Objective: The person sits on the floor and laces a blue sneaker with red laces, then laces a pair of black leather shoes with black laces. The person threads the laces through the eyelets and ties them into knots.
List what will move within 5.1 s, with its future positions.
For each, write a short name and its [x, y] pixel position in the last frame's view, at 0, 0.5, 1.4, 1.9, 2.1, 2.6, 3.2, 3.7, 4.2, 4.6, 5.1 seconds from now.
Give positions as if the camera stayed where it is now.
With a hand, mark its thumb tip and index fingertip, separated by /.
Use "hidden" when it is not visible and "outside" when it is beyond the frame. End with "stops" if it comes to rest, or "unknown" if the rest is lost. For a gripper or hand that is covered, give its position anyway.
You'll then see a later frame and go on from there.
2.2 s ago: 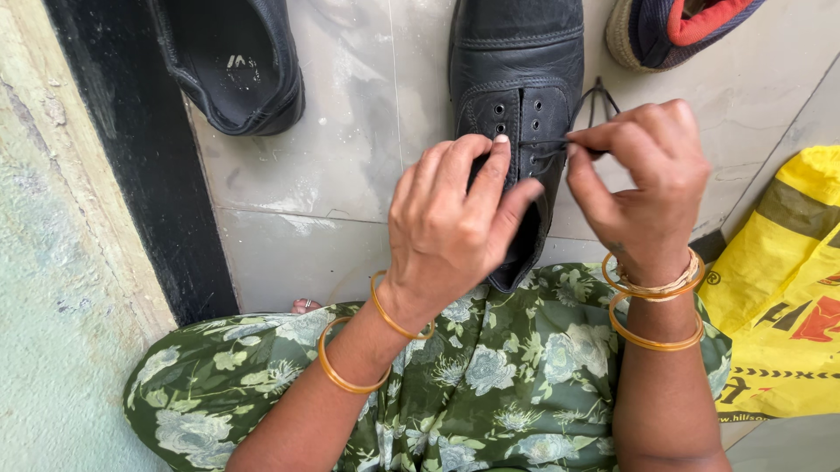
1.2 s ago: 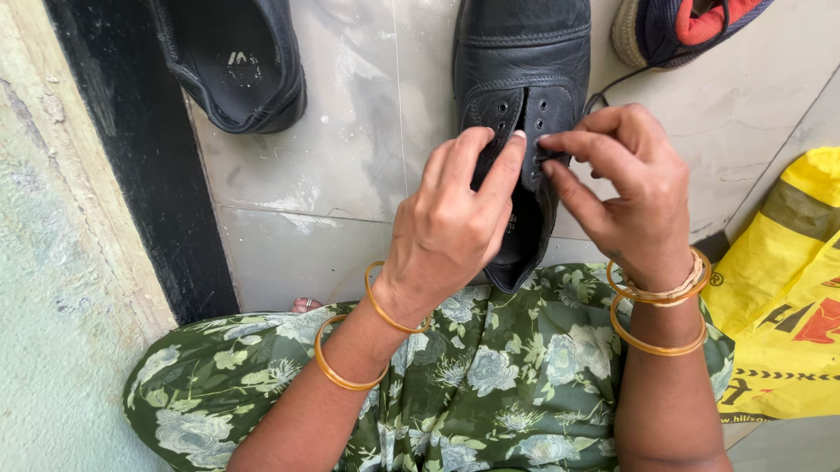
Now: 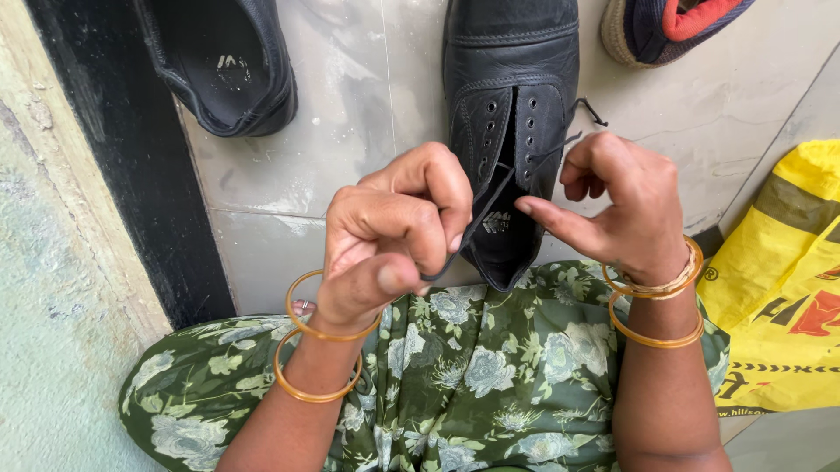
black shoelace: [470, 229] [527, 197] [505, 204] [499, 224] [499, 227] [440, 167] [421, 129] [408, 188] [403, 165] [405, 173] [408, 182]
left hand: [413, 282]/[421, 284] [525, 222]/[491, 237] [503, 203]/[482, 216] [504, 352]/[492, 345] [482, 337]/[465, 342] [401, 117]/[354, 85] [496, 178]/[483, 179] [322, 204]/[343, 216] [310, 138]/[335, 157] [347, 147]/[369, 164] [299, 136]/[325, 159]
right hand: [522, 200]/[580, 180] [529, 222]/[530, 211] [572, 161]/[554, 149] [582, 159]/[576, 138] [555, 174]/[554, 161] [558, 189]/[563, 181] [541, 168]/[544, 158] [601, 141]/[603, 132] [529, 185]/[541, 176] [553, 178]/[556, 172] [546, 173]/[550, 167]

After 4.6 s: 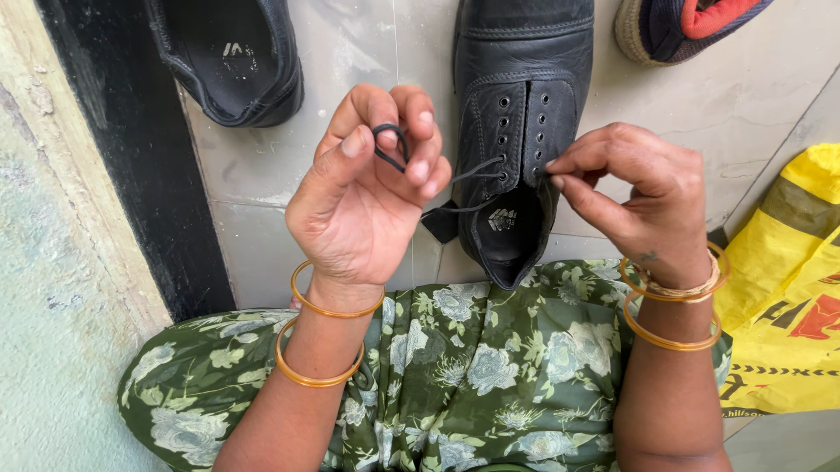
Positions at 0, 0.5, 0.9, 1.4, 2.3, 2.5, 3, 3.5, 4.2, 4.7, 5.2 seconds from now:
black shoelace: [413, 168] [416, 177] [421, 182] [508, 171] [522, 172] [529, 172] [525, 169] [521, 169] [412, 168] [420, 164] [631, 165]
left hand: [355, 140]/[377, 158] [306, 128]/[332, 152] [331, 119]/[356, 143] [505, 191]/[510, 129] [510, 178]/[508, 148] [512, 176]/[512, 153] [509, 173]/[508, 153] [514, 178]/[509, 150] [321, 128]/[315, 81] [355, 181]/[367, 118] [488, 155]/[465, 139]
right hand: [561, 176]/[564, 170] [554, 171]/[558, 164] [543, 172]/[547, 163] [536, 168]/[556, 156] [546, 175]/[552, 161] [548, 171]/[561, 162] [540, 168]/[547, 162] [576, 172]/[543, 163] [534, 184]/[565, 159] [494, 204]/[511, 154] [716, 196]/[710, 176]

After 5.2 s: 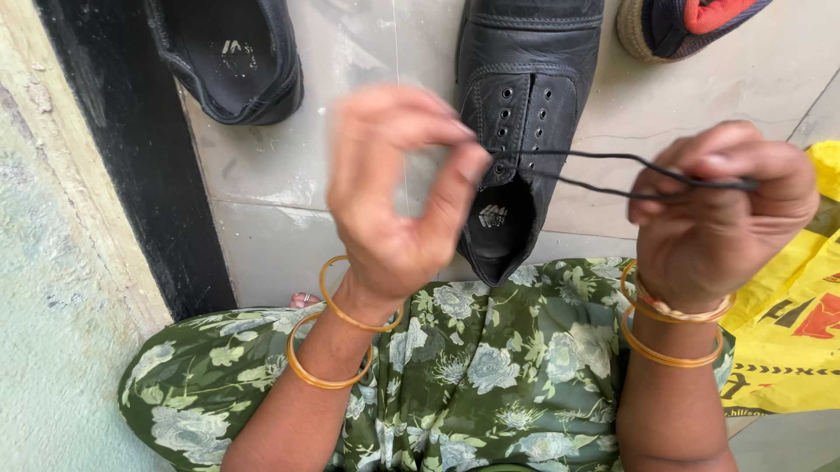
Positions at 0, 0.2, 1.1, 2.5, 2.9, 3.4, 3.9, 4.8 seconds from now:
black shoelace: [630, 164] [625, 209] [466, 250] [456, 252] [466, 270] [454, 254] [498, 148] [504, 147]
left hand: [487, 154]/[464, 138] [543, 207]/[543, 168] [486, 162]/[479, 157] [463, 127]/[465, 122] [506, 168]/[483, 143] [483, 139]/[481, 138] [479, 137]/[475, 133] [488, 140]/[485, 135]
right hand: [715, 195]/[710, 175] [781, 258]/[757, 252] [548, 297]/[528, 280] [510, 165]/[511, 135] [500, 166]/[514, 139] [504, 151]/[516, 137] [513, 159]/[528, 149] [516, 153]/[529, 153]

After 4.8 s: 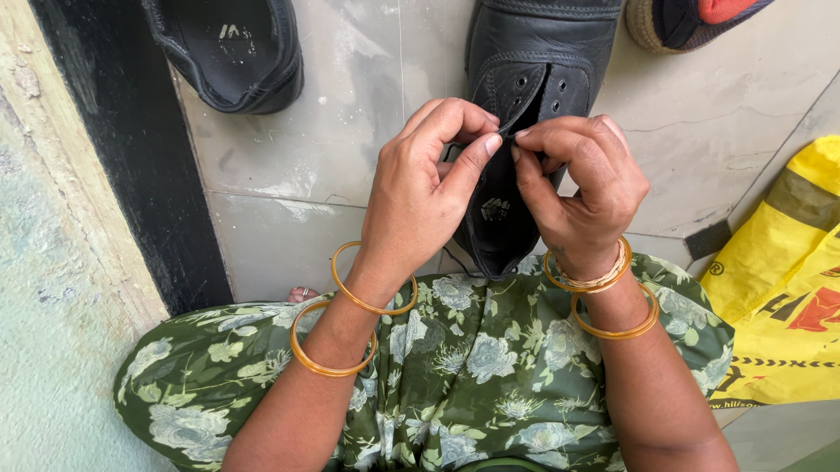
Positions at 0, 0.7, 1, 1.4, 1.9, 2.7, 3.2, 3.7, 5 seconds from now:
black leather shoe: [534, 108] [532, 106] [533, 107] [535, 108] [539, 110] [541, 109] [545, 109] [541, 111] [580, 124]
black shoelace: [509, 138] [508, 132] [511, 137] [518, 147] [513, 141] [506, 133] [520, 135] [473, 149] [746, 108]
left hand: [494, 130]/[491, 125] [492, 131]/[486, 129] [495, 137]/[491, 129] [506, 155]/[506, 145] [500, 138]/[503, 129] [490, 126]/[492, 117] [504, 143]/[515, 126] [471, 109]/[475, 104] [458, 177]/[479, 165]
right hand: [521, 144]/[536, 144] [523, 144]/[528, 138] [518, 143]/[574, 137] [525, 146]/[567, 151] [502, 86]/[571, 79] [526, 142]/[583, 140] [534, 142]/[565, 153] [533, 121]/[604, 94] outside

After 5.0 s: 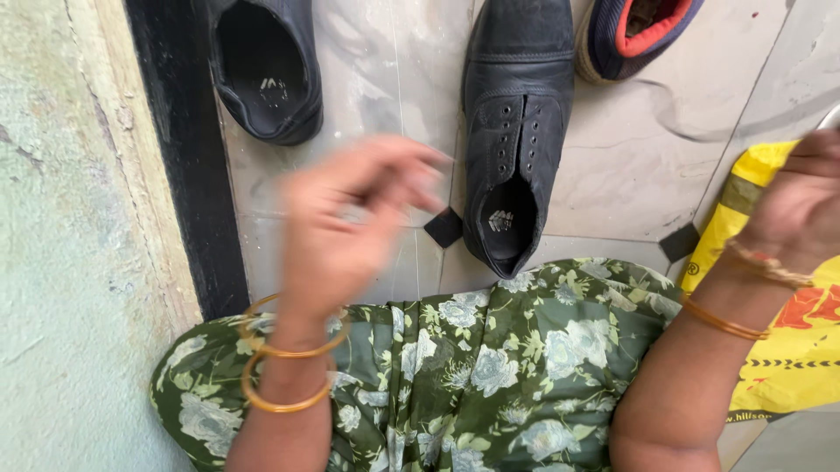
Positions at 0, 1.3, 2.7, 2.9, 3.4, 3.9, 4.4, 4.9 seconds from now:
black leather shoe: [517, 128] [609, 112] stops
black leather shoe: [265, 55] [443, 87] [491, 123] [492, 122] [492, 126] stops
black shoelace: [696, 128] hidden [649, 115] stops
black shoelace: hidden [449, 89] [493, 160] [505, 161] [506, 166] [486, 160] [509, 159] [511, 164]
blue sneaker with red lining: [634, 33] [722, 14] [732, 30] stops
left hand: [427, 175]/[442, 164] [469, 226]/[483, 193] [482, 166]/[470, 156] [489, 176]/[479, 162] [494, 181]/[498, 163] [416, 157]/[401, 157] [481, 179]/[505, 159] [479, 171]/[487, 154]
right hand: outside [650, 139]/[647, 131] [510, 169]/[513, 150] [528, 164]/[531, 153] [540, 262]/[534, 248] [525, 170]/[532, 162] [676, 138]/[726, 117] [512, 184]/[525, 170]

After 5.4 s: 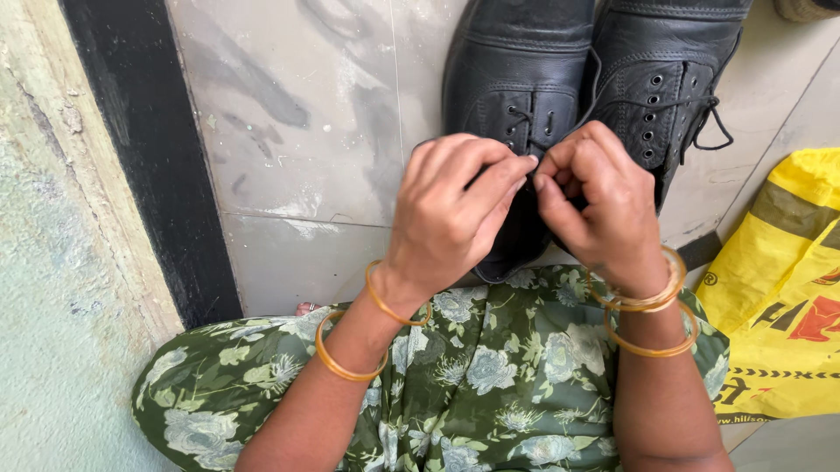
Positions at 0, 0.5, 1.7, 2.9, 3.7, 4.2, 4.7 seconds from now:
black shoelace: [534, 155] [530, 155] [531, 167] [522, 169] [524, 157] stops
left hand: [524, 176]/[531, 153] [515, 188]/[521, 167] [516, 187]/[510, 181] [530, 188]/[492, 180] [500, 177]/[487, 173] [498, 184]/[487, 188] [533, 175]/[481, 187]
right hand: [544, 176]/[556, 173] [566, 165]/[573, 167] [546, 180]/[562, 173] [572, 153]/[567, 144] [584, 170]/[572, 160] [554, 183]/[565, 159] [542, 190]/[553, 172]

